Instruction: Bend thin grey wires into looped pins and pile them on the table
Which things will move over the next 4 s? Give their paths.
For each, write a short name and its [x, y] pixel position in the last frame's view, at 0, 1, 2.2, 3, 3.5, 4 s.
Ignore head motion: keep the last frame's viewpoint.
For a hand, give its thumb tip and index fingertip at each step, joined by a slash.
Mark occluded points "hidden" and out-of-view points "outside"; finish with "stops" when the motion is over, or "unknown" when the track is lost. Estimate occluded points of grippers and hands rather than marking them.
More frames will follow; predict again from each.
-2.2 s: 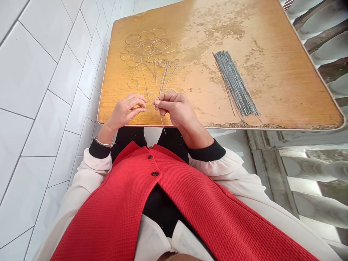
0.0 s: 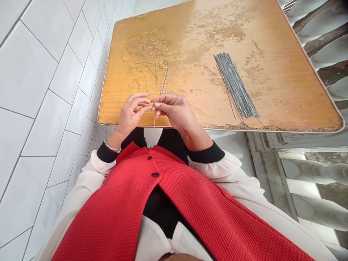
thin grey wire: [153, 107] [140, 93] [137, 92] stops
left hand: [149, 106]/[149, 103] [132, 100]/[133, 94] [125, 96]/[125, 86] [132, 96]/[131, 84] [133, 96]/[134, 85] [131, 91]/[131, 79]
right hand: [148, 103]/[152, 104] [149, 88]/[147, 83] [140, 116]/[134, 112] [134, 101]/[134, 86] stops

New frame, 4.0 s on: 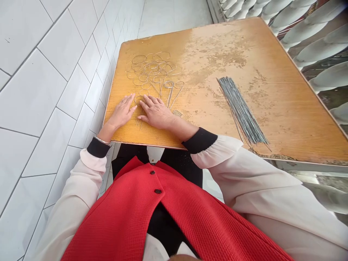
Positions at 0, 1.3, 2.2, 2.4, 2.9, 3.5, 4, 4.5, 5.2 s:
thin grey wire: hidden hidden [181, 117] [172, 110] [164, 87] [161, 102] [160, 111] [163, 114] [160, 117]
left hand: [135, 107]/[136, 95] [142, 124]/[144, 122] [163, 104]/[169, 106] [158, 98]/[154, 107] [150, 89]/[149, 96] [154, 88]/[153, 95] [153, 95]/[152, 102] [155, 103]/[153, 109] [153, 109]/[154, 110]
right hand: [138, 117]/[139, 101] [237, 112]/[239, 110] [184, 123]/[186, 123] [174, 119]/[177, 118] [168, 87]/[174, 97] [162, 93]/[168, 100] [160, 95]/[166, 104] [164, 90]/[167, 99] [159, 107]/[162, 110]

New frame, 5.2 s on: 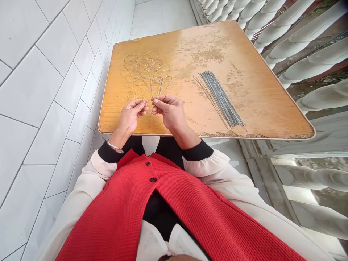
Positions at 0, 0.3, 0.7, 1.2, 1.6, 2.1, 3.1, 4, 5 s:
thin grey wire: [151, 109] [151, 108] [153, 105] [152, 107] [154, 107] [153, 110] [154, 109] [150, 104] [151, 101]
left hand: [145, 102]/[146, 103] [145, 102]/[145, 103] [136, 99]/[138, 103] [143, 93]/[144, 95] [140, 102]/[145, 99] [146, 110]/[145, 111] [140, 101]/[139, 92] [147, 99]/[147, 105] [148, 96]/[147, 102]

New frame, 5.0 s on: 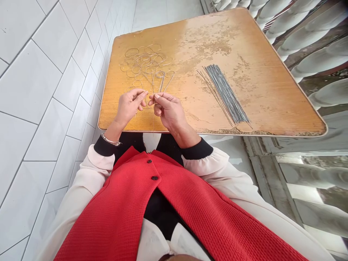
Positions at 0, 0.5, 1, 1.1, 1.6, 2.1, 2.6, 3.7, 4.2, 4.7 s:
thin grey wire: [152, 96] [156, 108] [153, 108] [153, 108] [153, 109] [152, 107] [153, 110] [152, 111] [151, 113] [151, 114]
left hand: [149, 92]/[148, 98] [146, 105]/[147, 108] [147, 106]/[148, 109] [147, 106]/[148, 109] [146, 107]/[147, 109] [145, 105]/[147, 105] [146, 99]/[150, 109] [147, 97]/[145, 107] [146, 98]/[142, 106] [144, 101]/[145, 98]
right hand: [151, 93]/[150, 99] [154, 93]/[156, 97] [151, 92]/[153, 99] [151, 92]/[154, 99] [149, 105]/[154, 108] [150, 104]/[150, 107] [148, 105]/[153, 113] [149, 109]/[153, 115] [149, 112]/[152, 118] [148, 113]/[151, 117]

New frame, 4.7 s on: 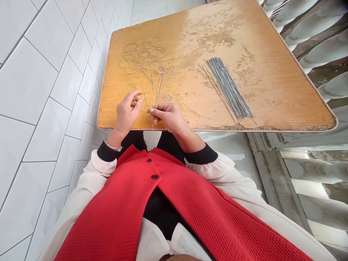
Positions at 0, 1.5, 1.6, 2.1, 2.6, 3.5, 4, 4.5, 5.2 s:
left hand: [142, 98]/[144, 95] [149, 107]/[145, 109] [149, 108]/[145, 108] [147, 108]/[143, 107] [148, 107]/[143, 109] [140, 104]/[137, 95] [142, 98]/[144, 101] [143, 100]/[144, 101] [148, 112]/[149, 91]
right hand: [147, 111]/[150, 114] [143, 110]/[145, 105] [143, 110]/[146, 106] [146, 109]/[148, 106] [144, 112]/[147, 108] [147, 109]/[148, 105] [149, 109]/[148, 103] [147, 107]/[149, 106] [146, 109]/[150, 113]

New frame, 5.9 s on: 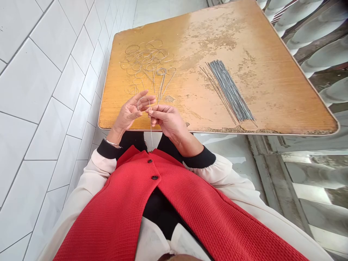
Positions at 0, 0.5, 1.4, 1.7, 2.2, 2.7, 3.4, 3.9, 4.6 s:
thin grey wire: [150, 112] [148, 113] [147, 109] [149, 109] [151, 108] [152, 110] [150, 108] [142, 96] [143, 98]
left hand: [144, 114]/[149, 94] [145, 112]/[147, 96] [141, 105]/[141, 99] [143, 107]/[146, 107] [147, 107]/[149, 107] [149, 109]/[149, 111] [144, 106]/[143, 96] [134, 106]/[133, 100] [139, 112]/[143, 104]
right hand: [145, 111]/[149, 115] [142, 114]/[146, 115] [143, 109]/[146, 109] [144, 107]/[148, 108] [146, 105]/[151, 109] [148, 109]/[153, 111] [144, 105]/[150, 107] [139, 92]/[143, 89] [148, 107]/[141, 107]

